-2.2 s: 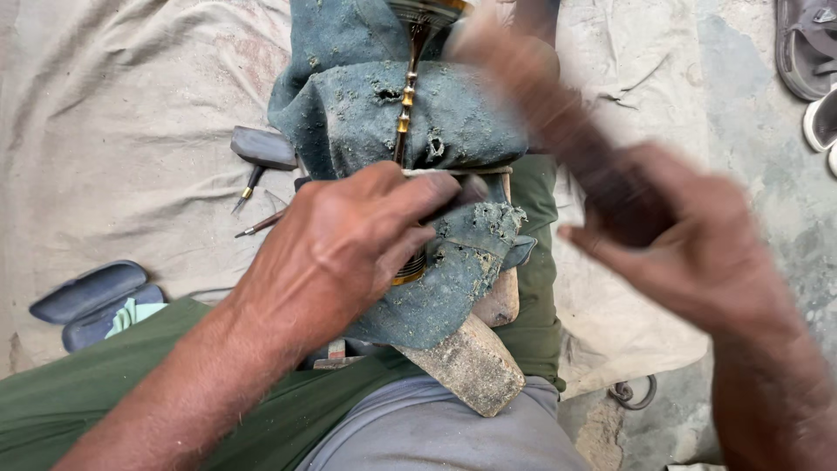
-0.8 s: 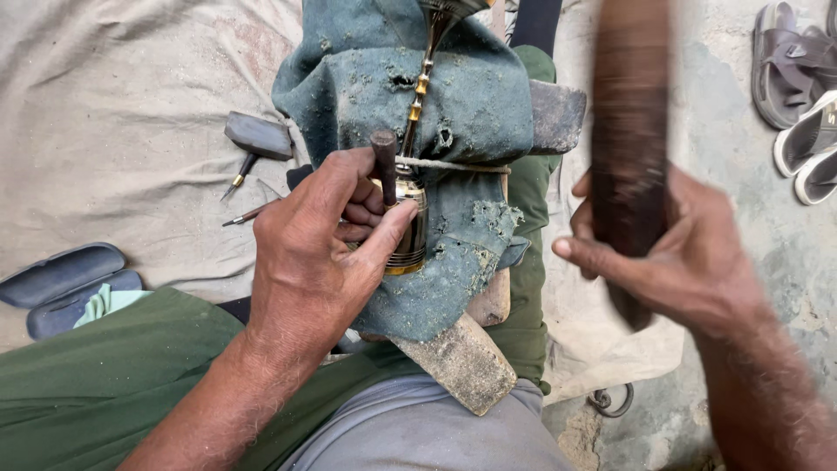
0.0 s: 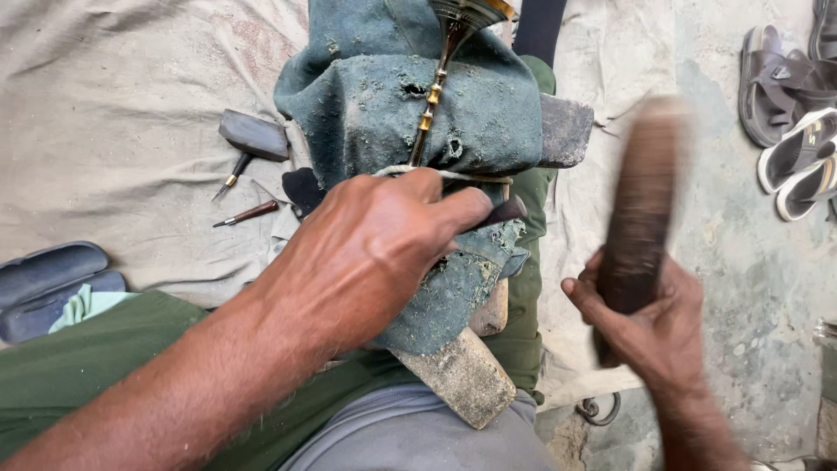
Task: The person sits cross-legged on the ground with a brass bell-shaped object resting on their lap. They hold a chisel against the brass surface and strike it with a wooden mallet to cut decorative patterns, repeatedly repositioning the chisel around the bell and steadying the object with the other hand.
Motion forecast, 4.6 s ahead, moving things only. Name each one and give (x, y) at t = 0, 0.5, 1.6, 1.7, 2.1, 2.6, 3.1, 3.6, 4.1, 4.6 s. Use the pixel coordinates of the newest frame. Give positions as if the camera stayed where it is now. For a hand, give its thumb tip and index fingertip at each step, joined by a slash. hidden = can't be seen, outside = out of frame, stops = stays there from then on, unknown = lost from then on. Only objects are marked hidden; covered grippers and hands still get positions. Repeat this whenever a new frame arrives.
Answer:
wooden mallet stick: (638, 225) (587, 314) (610, 307) (576, 293) (602, 324) (559, 295) (734, 155) (521, 77) (448, 131) (667, 73)
dark metal chisel: (494, 215) (501, 276) (486, 224) (488, 240) (492, 268) (468, 258) (421, 194) (365, 179) (357, 199) (376, 175)
left hand: (441, 220)/(468, 205) (465, 250)/(483, 264) (454, 257)/(506, 218) (457, 243)/(493, 234) (462, 247)/(491, 261) (430, 260)/(482, 247) (414, 233)/(419, 180) (392, 218)/(361, 183) (385, 228)/(351, 194) (411, 215)/(382, 157)
right hand: (579, 293)/(595, 276) (515, 331)/(531, 324) (519, 327)/(536, 321) (517, 325)/(536, 320) (521, 324)/(538, 321) (532, 322)/(554, 308) (591, 215)/(622, 173) (548, 149)/(532, 67) (557, 161)/(506, 92) (585, 189)/(612, 149)

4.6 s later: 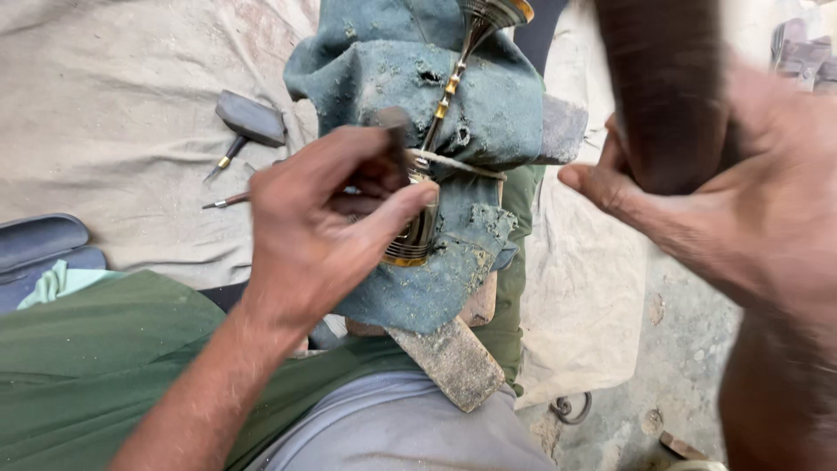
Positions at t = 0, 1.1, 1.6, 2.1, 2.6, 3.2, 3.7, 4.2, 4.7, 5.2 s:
wooden mallet stick: (664, 79) (557, 278) (652, 213) (599, 94) (763, 65) (509, 109) (522, 88) (654, 128) (593, 256) (556, 297)
dark metal chisel: (396, 154) (503, 228) (482, 186) (431, 151) (388, 158) (415, 165) (429, 160) (475, 168) (514, 223) (505, 249)
left hand: (426, 194)/(403, 137) (472, 211)/(513, 221) (460, 217)/(495, 175) (432, 197)/(420, 150) (421, 185)/(389, 153) (433, 187)/(410, 144) (443, 191)/(423, 155) (463, 207)/(469, 162) (467, 212)/(488, 213) (476, 227)/(471, 243)
right hand: (585, 180)/(611, 145) (513, 314)/(526, 292) (572, 273)/(588, 248) (637, 157)/(624, 116) (623, 118)/(657, 37) (644, 113)/(642, 67) (649, 144)/(643, 102) (618, 218)/(631, 188) (525, 300)/(538, 286) (515, 310)/(532, 303)

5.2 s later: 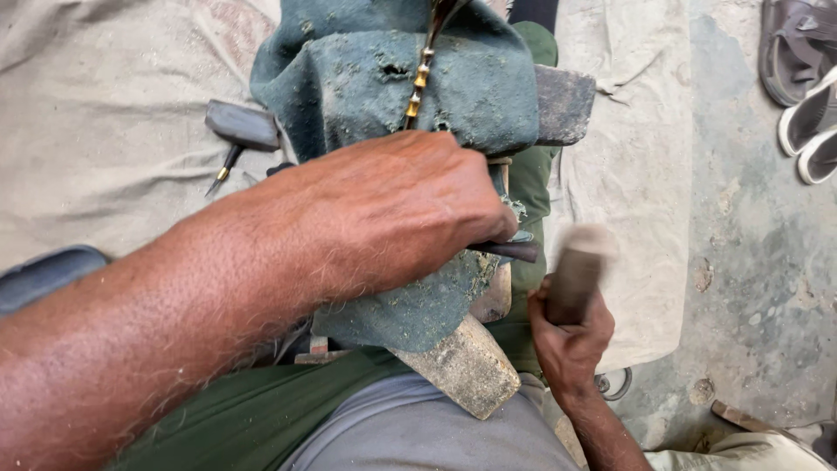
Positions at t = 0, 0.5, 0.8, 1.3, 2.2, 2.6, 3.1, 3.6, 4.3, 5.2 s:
wooden mallet stick: (575, 277) (597, 236) (628, 138) (594, 83) (600, 155) (700, 174) (625, 231) (583, 272) (607, 298) (704, 84)
dark metal chisel: (500, 249) (416, 177) (375, 195) (408, 186) (462, 184) (471, 190) (502, 211) (506, 246) (501, 270) (337, 144)
left hand: (463, 227)/(462, 244) (426, 221)/(426, 157) (411, 212)/(372, 180) (424, 213)/(401, 183) (450, 223)/(455, 181) (454, 230)/(465, 180) (457, 212)/(488, 198) (469, 229)/(483, 242) (467, 246)/(462, 260) (378, 182)/(344, 165)
right hand: (532, 295)/(550, 286) (534, 283)/(547, 265) (622, 208)/(646, 204) (679, 168)/(700, 112) (632, 231)/(642, 206) (607, 260)/(626, 237) (576, 285)/(589, 271) (540, 303)/(556, 292) (544, 292)/(562, 287) (591, 204)/(612, 183)

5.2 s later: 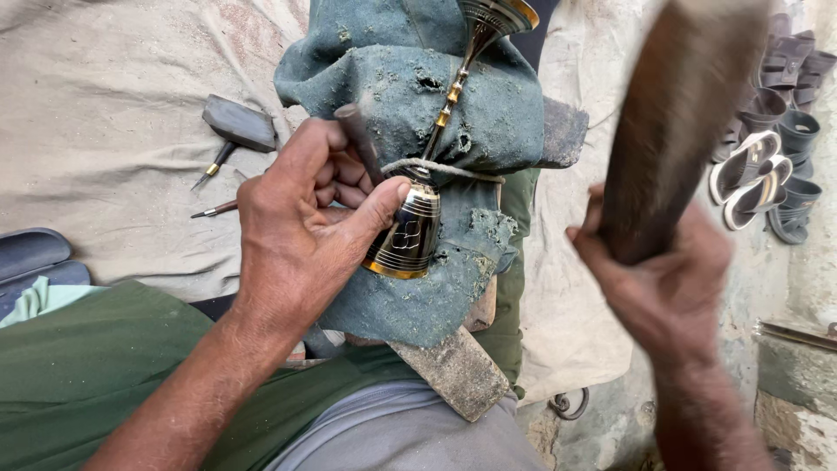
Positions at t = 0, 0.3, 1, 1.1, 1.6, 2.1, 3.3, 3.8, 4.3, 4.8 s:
wooden mallet stick: (674, 131) (521, 46) (733, 112) (726, 181) (638, 268) (629, 284) (625, 16) outside (561, 56) (512, 304)
dark metal chisel: (364, 148) (350, 149) (447, 154) (463, 169) (490, 209) (494, 235) (372, 138) (384, 147) (328, 171) (295, 162)
left hand: (397, 187)/(368, 168) (395, 184)/(359, 171) (440, 207)/(446, 133) (447, 212)/(470, 141) (446, 223)/(515, 192) (440, 222)/(498, 224) (405, 180)/(375, 130) (402, 190)/(376, 134) (364, 196)/(332, 162) (316, 183)/(298, 152)
right hand: (577, 223)/(597, 206) (629, 98)/(624, 33) (634, 182)/(676, 102) (615, 238)/(645, 173) (556, 310)/(578, 293) (559, 297)/(585, 290) (597, 107)/(598, 69) (569, 122)/(545, 37) (579, 158)/(603, 87) (484, 297)/(497, 279)

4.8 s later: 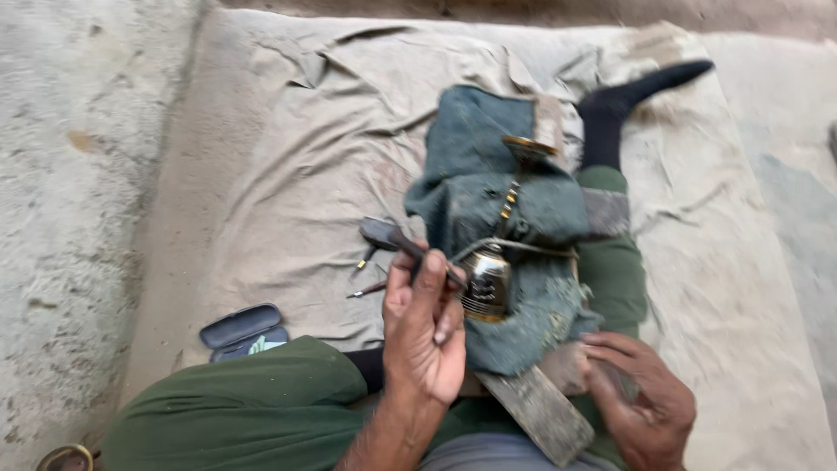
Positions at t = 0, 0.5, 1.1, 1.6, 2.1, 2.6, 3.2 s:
wooden mallet stick: (615, 377) (636, 380) (636, 380) (636, 380) (608, 365) (590, 356) (589, 311)
dark metal chisel: (421, 255) (456, 275) (474, 282) (473, 284) (459, 317) (447, 347) (446, 274)
left hand: (433, 266)/(423, 250) (461, 281)/(456, 263) (476, 288)/(475, 272) (473, 290)/(470, 273) outside/(541, 465) (467, 366)/(457, 339) (493, 294)/(447, 252)
right hand: (583, 368)/(594, 351) (477, 392)/(505, 346) (509, 379)/(521, 355) (516, 376)/(521, 354) (621, 350)/(618, 330) (600, 352)/(623, 312) (567, 352)/(587, 298)

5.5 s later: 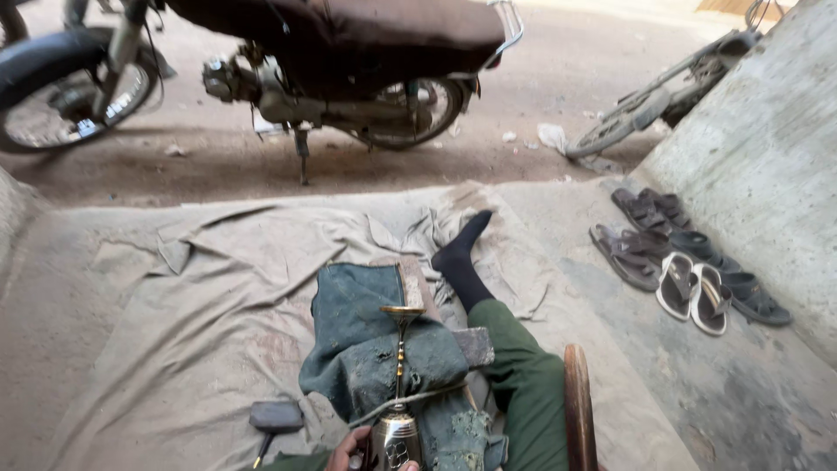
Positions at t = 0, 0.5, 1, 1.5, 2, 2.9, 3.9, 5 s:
wooden mallet stick: hidden hidden (544, 428) (557, 424) (591, 432) (584, 428) (543, 382) (491, 307)
dark metal chisel: hidden hidden hidden hidden (280, 466) (373, 419) (422, 398) (395, 402)

